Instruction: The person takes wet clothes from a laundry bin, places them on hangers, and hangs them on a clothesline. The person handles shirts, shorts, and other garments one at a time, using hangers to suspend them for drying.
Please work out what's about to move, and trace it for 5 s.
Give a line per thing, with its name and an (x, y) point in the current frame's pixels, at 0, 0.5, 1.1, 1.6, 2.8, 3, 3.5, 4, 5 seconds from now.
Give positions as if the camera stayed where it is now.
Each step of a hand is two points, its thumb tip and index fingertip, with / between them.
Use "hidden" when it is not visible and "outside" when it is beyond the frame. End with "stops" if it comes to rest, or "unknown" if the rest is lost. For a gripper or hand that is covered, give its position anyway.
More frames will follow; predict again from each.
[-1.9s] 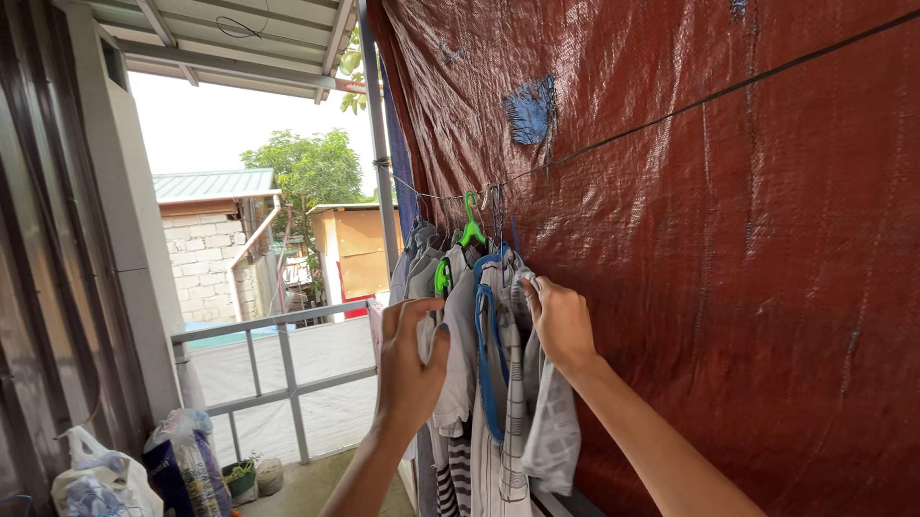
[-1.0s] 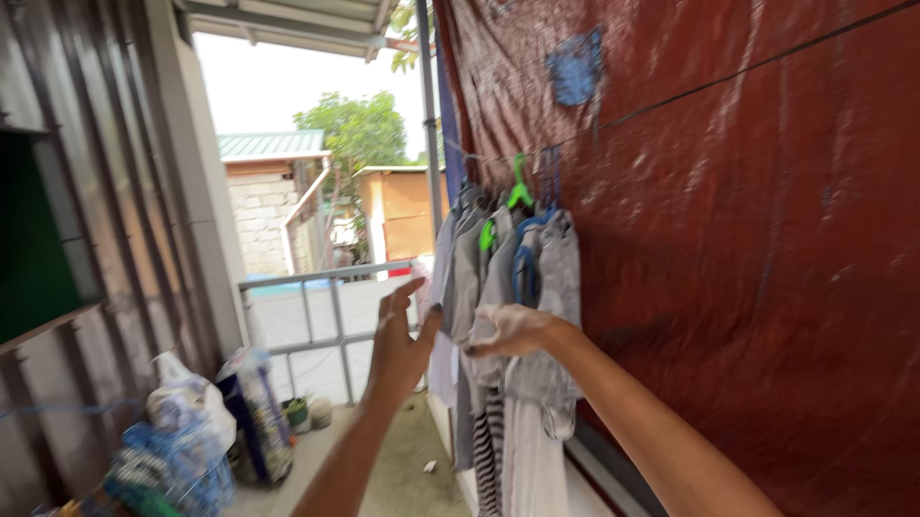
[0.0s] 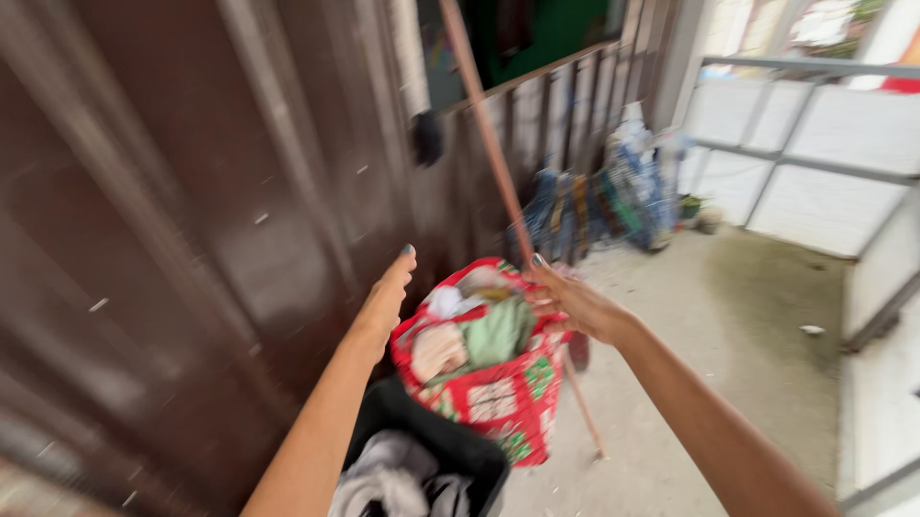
white T-shirt: hidden hidden outside outside outside outside (317, 509) (333, 462) (732, 334)
white tank top: hidden (365, 447) (365, 447) (352, 470) outside outside outside outside hidden
white garment with black trim: (381, 488) (381, 488) outside outside hidden hidden hidden hidden hidden
left hand: (407, 254)/(411, 262) (303, 450)/(312, 453) outside outside outside outside outside (307, 439)/(299, 406) (606, 267)/(629, 267)
right hand: (538, 265)/(525, 278) (403, 434)/(414, 429) outside/(372, 488) (350, 494)/(381, 459) (370, 504)/(370, 485) (349, 503)/(355, 481) (339, 449)/(335, 441) (339, 420)/(337, 400) (901, 247)/(883, 240)

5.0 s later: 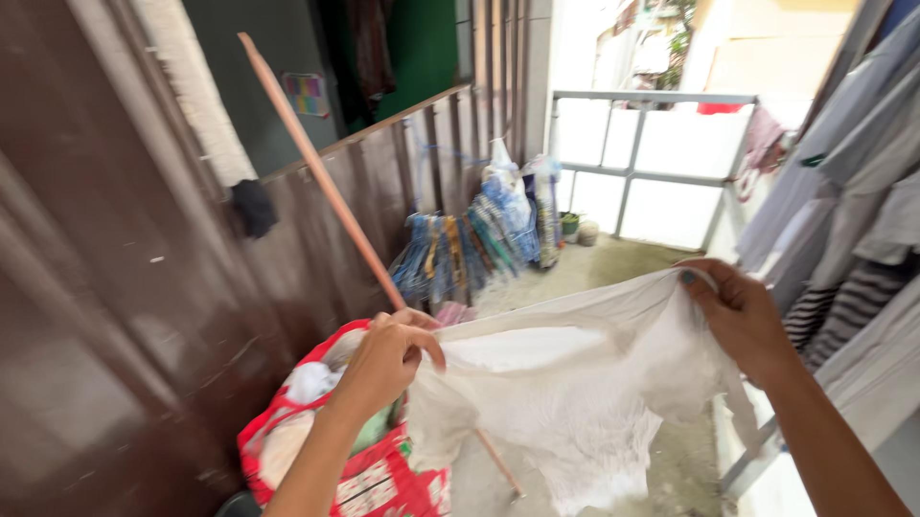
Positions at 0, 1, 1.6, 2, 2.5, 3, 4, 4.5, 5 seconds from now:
white T-shirt: (575, 388) (609, 341) (573, 298) (534, 272) (487, 246) (491, 243) (482, 263) (516, 237) (517, 237)
blue wire hanger: hidden hidden hidden hidden (526, 214) (533, 211) (547, 195) (576, 169) (580, 143)
left hand: (418, 353)/(440, 350) (525, 316)/(549, 302) (491, 277)/(513, 260) (496, 242)/(505, 227) (481, 222)/(486, 207) (478, 216)/(482, 200) (467, 229)/(469, 213) (521, 193)/(524, 181) (518, 144)/(522, 140)
right hand: (684, 279)/(672, 273) (716, 344)/(713, 347) (649, 275)/(648, 283) (554, 248)/(551, 243) (507, 203)/(504, 194) (508, 199)/(508, 201) (543, 180)/(541, 188) (568, 162)/(567, 164) (573, 258)/(576, 251)

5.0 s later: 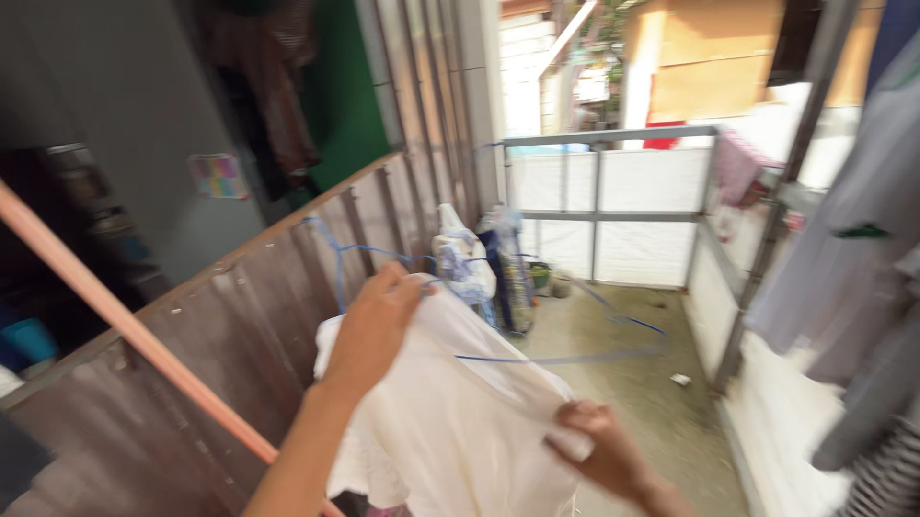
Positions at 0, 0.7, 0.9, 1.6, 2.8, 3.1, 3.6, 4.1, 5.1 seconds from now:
white T-shirt: (453, 424) outside outside hidden hidden hidden outside outside hidden
blue wire hanger: (532, 309) (742, 420) outside hidden hidden hidden hidden hidden hidden
left hand: (420, 301)/(428, 290) (620, 396)/(630, 381) (721, 403)/(694, 376) unknown
right hand: (551, 445)/(553, 428) outside outside unknown

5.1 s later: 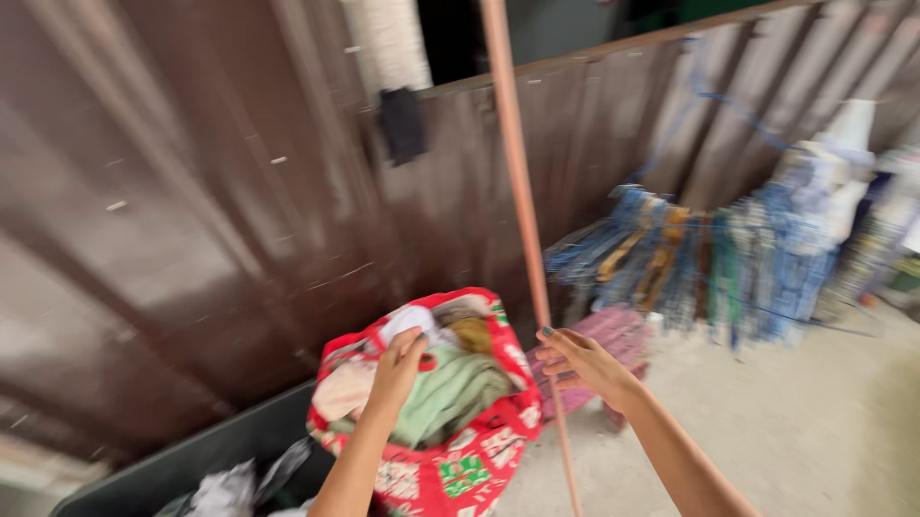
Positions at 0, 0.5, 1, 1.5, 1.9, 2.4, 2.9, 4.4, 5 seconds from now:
white tank top: hidden outside outside outside outside (138, 481) (270, 431) (710, 370) (806, 342)
left hand: (422, 340)/(423, 330) (213, 448)/(220, 433) outside outside (120, 491)/(148, 482) (194, 444)/(228, 422) (305, 335)/(323, 315) (756, 310)/(758, 300) (687, 290)/(709, 266)
right hand: (550, 333)/(540, 338) (346, 405)/(347, 410) outside outside outside/(224, 487) (197, 505)/(216, 479) (377, 405)/(400, 378) (807, 339)/(751, 348) outside

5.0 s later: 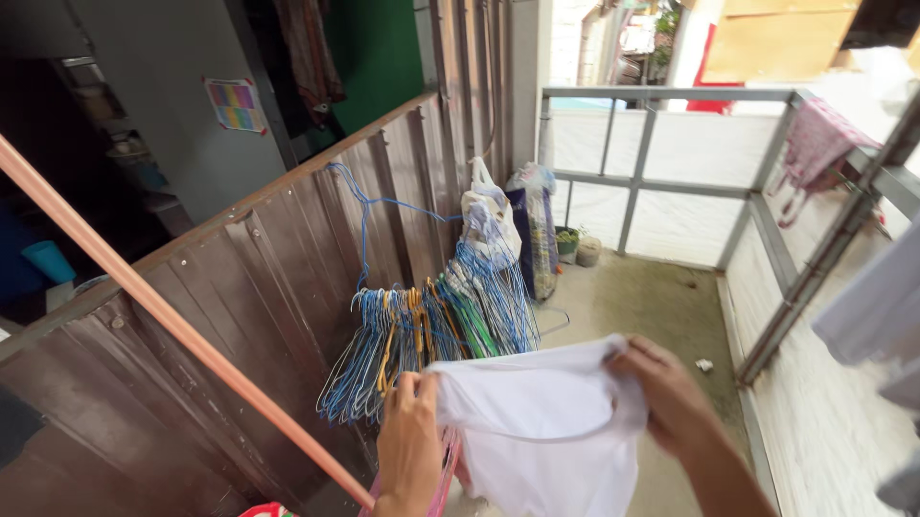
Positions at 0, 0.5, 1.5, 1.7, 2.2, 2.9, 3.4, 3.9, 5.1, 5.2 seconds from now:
white tank top: (543, 431) (542, 378) (463, 365) (446, 370) (395, 411) (429, 438) (553, 514) outside hidden hidden
blue wire hanger: (535, 327) (535, 327) (508, 313) (510, 299) (509, 310) (504, 331) (510, 416) outside outside hidden
left hand: (435, 420)/(437, 385) (462, 350)/(476, 338) (424, 356)/(426, 323) (411, 364)/(413, 331) (334, 385)/(349, 345) (429, 343)/(426, 331) (438, 444)/(437, 430) outside unknown
right hand: (608, 358)/(600, 350) (590, 308)/(581, 306) (526, 304)/(537, 310) (537, 282)/(536, 298) (614, 290)/(612, 301) (456, 481)/(449, 434) (688, 477)/(704, 458) outside unknown

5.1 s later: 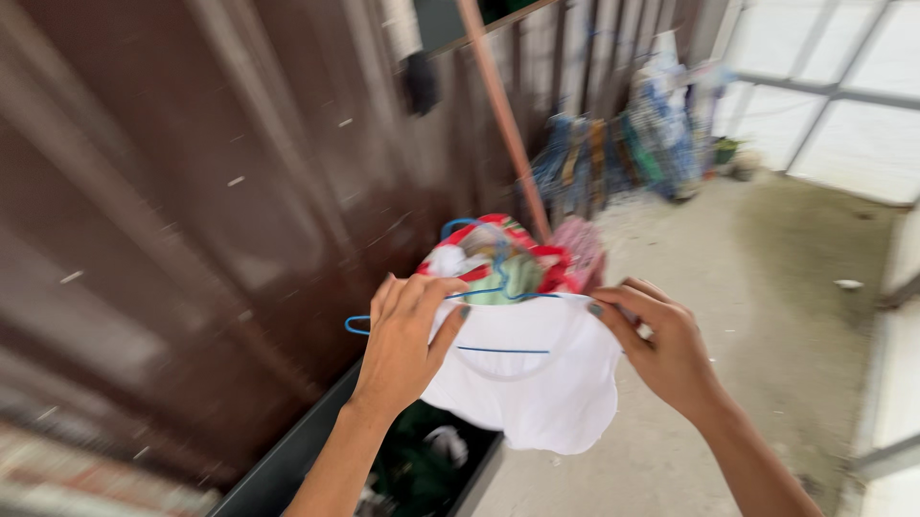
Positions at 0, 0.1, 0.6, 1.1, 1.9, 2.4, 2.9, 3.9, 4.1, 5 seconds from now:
white tank top: (525, 373) (463, 403) outside outside outside outside outside outside outside outside
blue wire hanger: (496, 304) (424, 342) outside outside outside outside outside outside outside (221, 459)
small off-white cloth: hidden hidden hidden (311, 516) (289, 505) (321, 456) (285, 471) (285, 471) (285, 471) hidden
small white garment: hidden hidden hidden (233, 510) (233, 510) (233, 510) (233, 510) (297, 461) (293, 419) (266, 491)
left hand: (463, 316)/(460, 295) (405, 347)/(397, 340) (1, 501)/outside outside outside outside outside outside outside (253, 488)/(241, 470)
right hand: (598, 311)/(593, 300) (517, 331)/(513, 319) (368, 430)/(383, 383) outside (327, 452)/(321, 444) (352, 465)/(347, 435) outside (370, 404)/(360, 407) (364, 389)/(363, 389) (325, 446)/(319, 422)

